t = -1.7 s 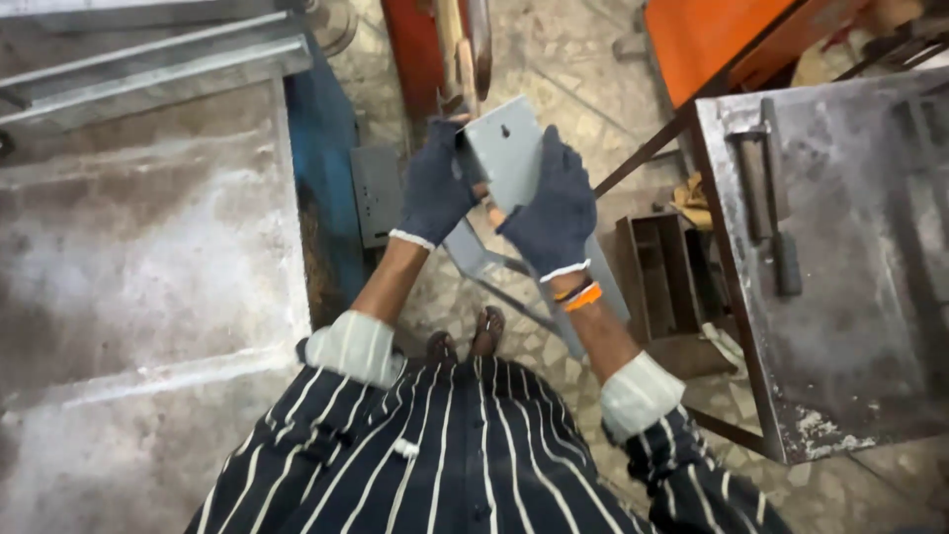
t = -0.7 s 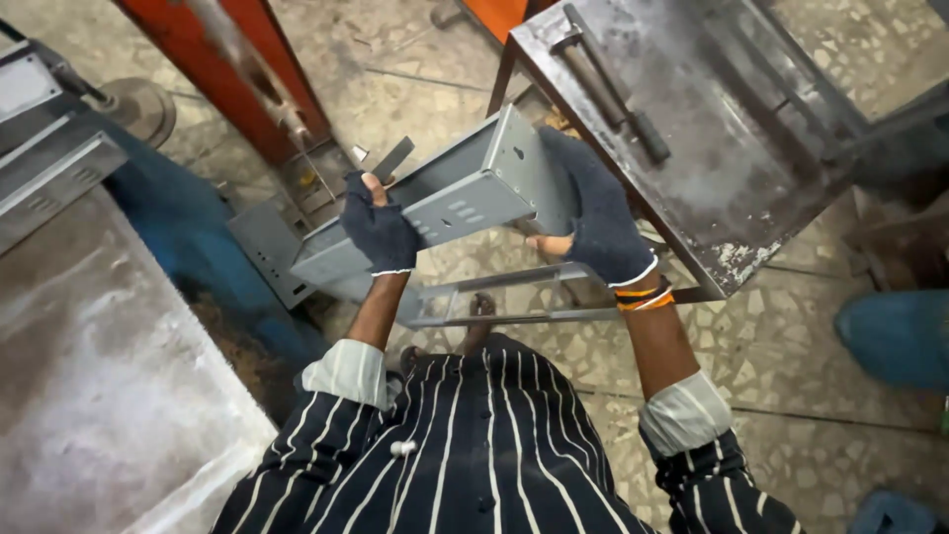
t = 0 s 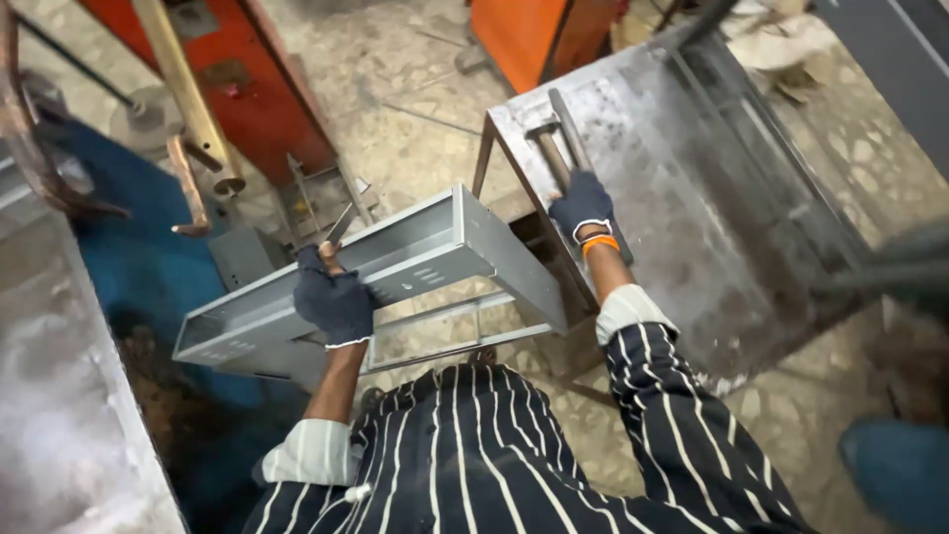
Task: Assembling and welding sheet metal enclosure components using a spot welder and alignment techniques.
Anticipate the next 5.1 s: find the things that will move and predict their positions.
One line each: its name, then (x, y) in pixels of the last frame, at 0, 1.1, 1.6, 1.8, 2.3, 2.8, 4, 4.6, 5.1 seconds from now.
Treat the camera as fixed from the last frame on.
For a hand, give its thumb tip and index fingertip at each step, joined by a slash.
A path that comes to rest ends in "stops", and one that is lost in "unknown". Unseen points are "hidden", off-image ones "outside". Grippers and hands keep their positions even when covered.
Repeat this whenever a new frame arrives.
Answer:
gray sheet metal enclosure frame: (397, 282) (375, 281) (361, 283) (366, 292) (362, 310) (363, 298) (409, 300) (368, 301) (309, 316)
wooden-handled hammer: (556, 163) (479, 259) (472, 235) (450, 215) (450, 240) (482, 271) (556, 188) stops
small flat metal strip: (340, 224) (327, 213) (315, 215) (321, 221) (327, 236) (327, 230) (396, 233) (325, 264) (209, 274)
left hand: (324, 243)/(335, 252) (309, 229)/(318, 236) (297, 233)/(310, 240) (305, 241)/(309, 246) (315, 254)/(316, 253) (313, 249)/(317, 255) (388, 247)/(387, 260) (335, 281)/(332, 268) (380, 271)/(381, 256)
right hand: (547, 197)/(566, 177) (484, 289)/(499, 267) (476, 271)/(497, 248) (454, 244)/(494, 236) (460, 273)/(501, 269) (478, 302)/(481, 330) (430, 307)/(428, 294) (434, 304)/(446, 283) (375, 312)/(391, 302)

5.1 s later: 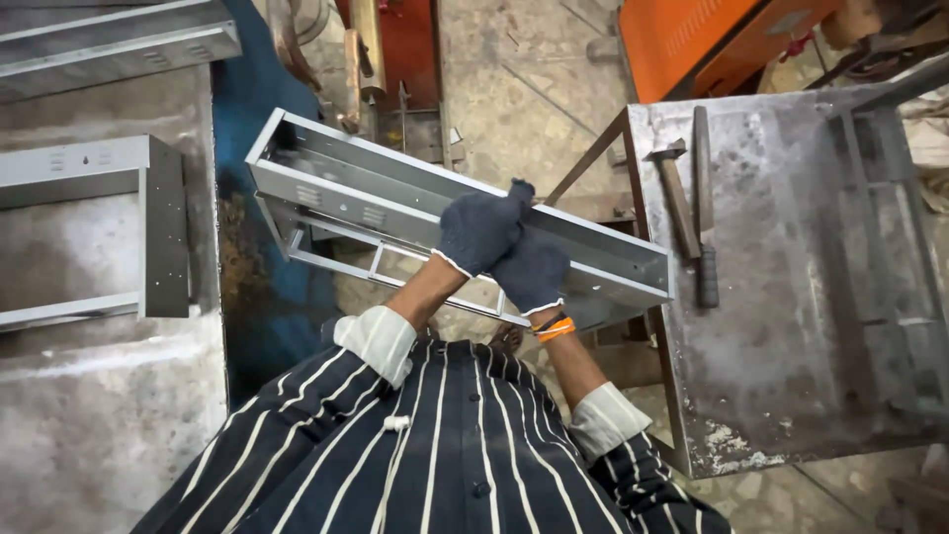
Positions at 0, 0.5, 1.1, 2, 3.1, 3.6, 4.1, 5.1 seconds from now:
gray sheet metal enclosure frame: (430, 225) (452, 229) (424, 271) (341, 278) (308, 154) (306, 175) (295, 207) (313, 206)
small flat metal strip: (383, 148) (258, 95) (376, 183) (338, 191) (306, 24) (290, 43) (297, 163) (407, 99)
left hand: (514, 210)/(520, 196) (227, 117)/(235, 126) (351, 172)/(355, 197) (311, 184)/(317, 218) (272, 15)/(280, 57) (256, 43)/(272, 84) (289, 181)/(290, 168) (319, 125)/(313, 94)
right hand: (486, 247)/(502, 244) (510, 256)/(533, 265) (512, 299)/(520, 290) (413, 255)/(417, 229) (347, 123)/(392, 48) (352, 140)/(403, 57) (290, 188)/(318, 145) (415, 104)/(410, 96)

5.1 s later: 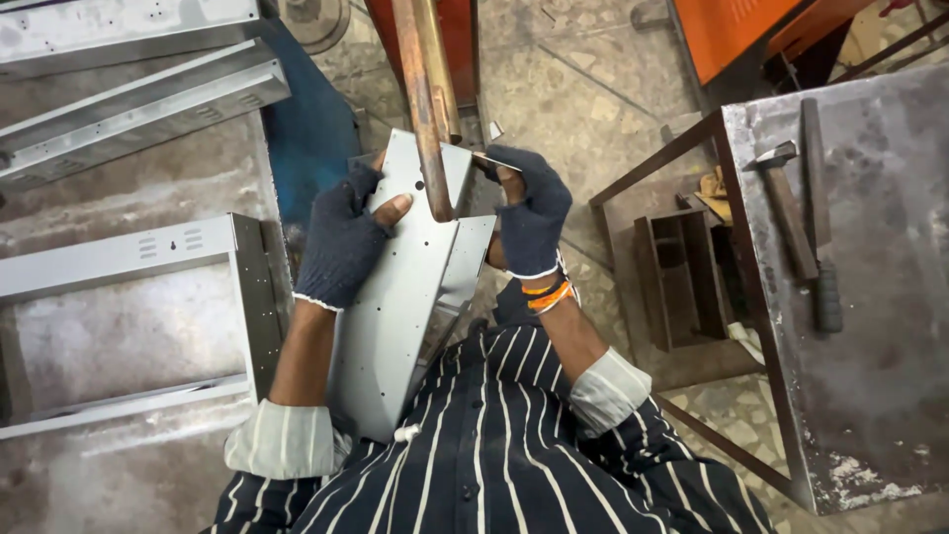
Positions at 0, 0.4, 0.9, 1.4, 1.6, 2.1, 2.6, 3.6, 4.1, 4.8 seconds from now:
gray sheet metal enclosure frame: (408, 285) (406, 285) (412, 285) (411, 283) (407, 283) (407, 279) (405, 285) (414, 305) (414, 304) (415, 291)
small flat metal strip: (492, 160) (487, 159) (481, 152) (478, 150) (480, 147) (488, 155) (486, 157) (491, 182) (493, 185) (501, 173)
left hand: (406, 203)/(394, 168) (402, 200)/(385, 161) (411, 194)/(388, 158) (409, 189)/(394, 166) (412, 183)/(400, 171) (412, 184)/(403, 187) (413, 190)/(396, 196) (416, 215)/(404, 192) (417, 214)/(397, 213) (425, 194)/(416, 193)
right hand: (501, 165)/(494, 156) (491, 164)/(485, 150) (477, 150)/(476, 127) (476, 150)/(454, 134) (477, 147)/(457, 131) (478, 158)/(466, 138) (473, 164)/(466, 142) (453, 225)/(478, 174) (455, 237)/(479, 176) (467, 211)/(490, 162)

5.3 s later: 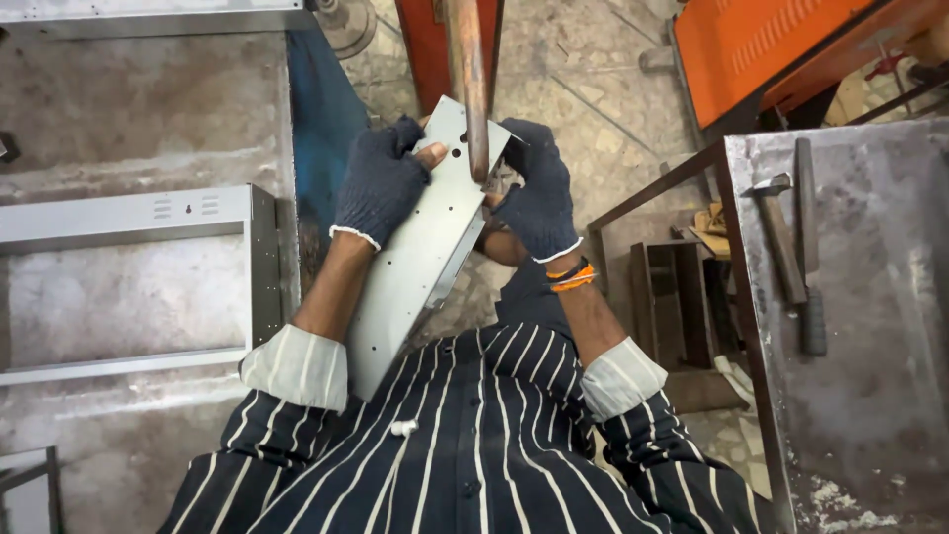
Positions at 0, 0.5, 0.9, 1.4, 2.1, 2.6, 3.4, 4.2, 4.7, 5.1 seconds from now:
gray sheet metal enclosure frame: (421, 245) (392, 238) (388, 238) (388, 233) (425, 269) (499, 289) (529, 286) (528, 274) (528, 267) (521, 264)
wooden-handled hammer: (780, 242) (780, 242) (780, 242) (780, 242) (780, 242) (780, 242) (696, 256) (630, 303) (626, 298) (622, 300)
small flat metal strip: (513, 138) hidden hidden hidden (534, 194) (545, 206) hidden (491, 167) (483, 166) (473, 159)
left hand: (440, 147)/(427, 147) (428, 148)/(415, 125) (427, 150)/(410, 129) (420, 139)/(404, 132) (432, 178)/(419, 187) (535, 219)/(528, 214) (530, 168)/(526, 191) (524, 163)/(517, 183) (515, 157)/(518, 179) (503, 154)/(503, 179)
right hand: (480, 192)/(504, 132) (459, 212)/(497, 154) (484, 208)/(496, 164) (494, 189)/(487, 145) (548, 222)/(546, 204) (564, 212)/(567, 204) (678, 253)/(661, 260) (658, 240)/(624, 248) (640, 228)/(611, 245) (606, 225)/(586, 241)

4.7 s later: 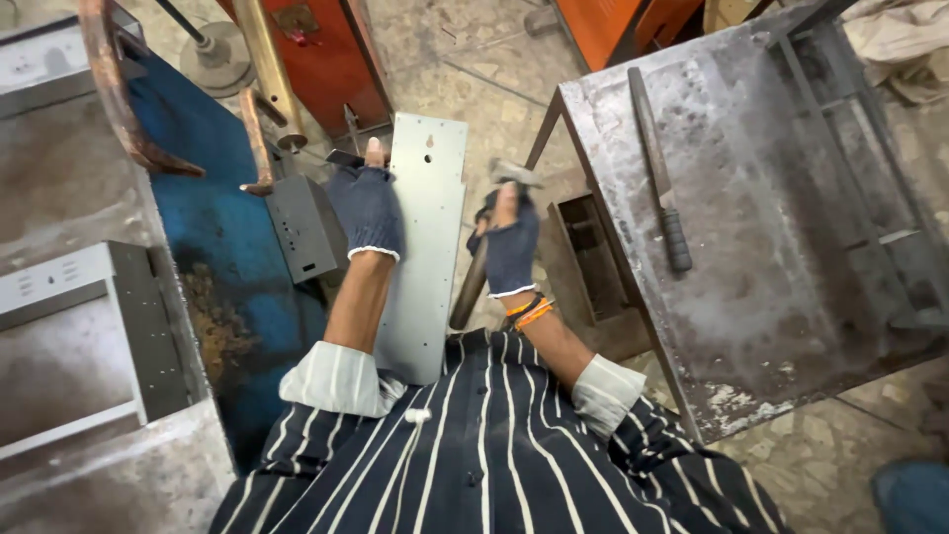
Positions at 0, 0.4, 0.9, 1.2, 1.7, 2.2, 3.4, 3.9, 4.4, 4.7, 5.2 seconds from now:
gray sheet metal enclosure frame: (421, 249) (416, 248) (420, 250) (417, 259) (422, 276) (437, 247) (891, 102) outside outside outside (943, 180)
wooden-handled hammer: (486, 249) (478, 252) (485, 249) (536, 218) (611, 177) (654, 179) stops
small flat metal strip: (346, 159) (335, 154) (338, 162) (339, 173) (351, 186) (414, 163) (508, 67) (673, 20) (668, 152) (675, 148) hidden
left hand: (374, 142)/(388, 164) (364, 143)/(374, 169) (361, 147)/(372, 178) (366, 161)/(375, 185) (375, 174)/(381, 195) (441, 165)/(424, 190) (527, 30)/(525, 32) outside/(698, 21) (692, 156)/(688, 170) (700, 149)/(690, 172) (670, 163)/(660, 187)
right hand: (510, 184)/(491, 207) (476, 189)/(467, 209) (477, 186)/(466, 208) (520, 173)/(523, 181) (602, 188)/(612, 174) (510, 222)/(497, 209) (731, 105)/(795, 67) (876, 81)/(944, 55) (901, 126)/outside (879, 108)/(924, 96) (889, 108)/(929, 99)

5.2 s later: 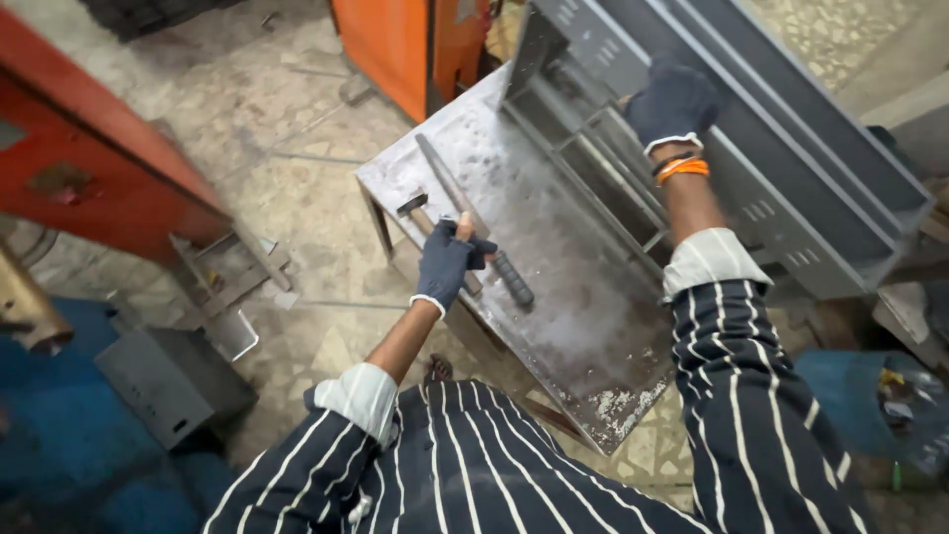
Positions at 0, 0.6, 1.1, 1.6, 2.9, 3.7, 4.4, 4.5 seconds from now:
gray sheet metal enclosure frame: (675, 163) (687, 200) stops
flat file with dark handle: (472, 220) (472, 220) (453, 250) (298, 306) (150, 438) outside outside outside
small flat metal strip: hidden hidden hidden (314, 207) (208, 152) (201, 365) outside outside
left hand: (464, 215)/(473, 235) (403, 226)/(426, 257) (379, 237)/(393, 250) (345, 202)/(346, 205) (232, 137)/(252, 140) (202, 349)/(226, 364) outside outside
right hand: (630, 97)/(655, 81) (469, 229)/(478, 207) (488, 269)/(494, 256) (439, 313)/(442, 272) (439, 335)/(395, 344) (308, 414)/(293, 381) (203, 336)/(169, 303) (190, 340)/(153, 314)

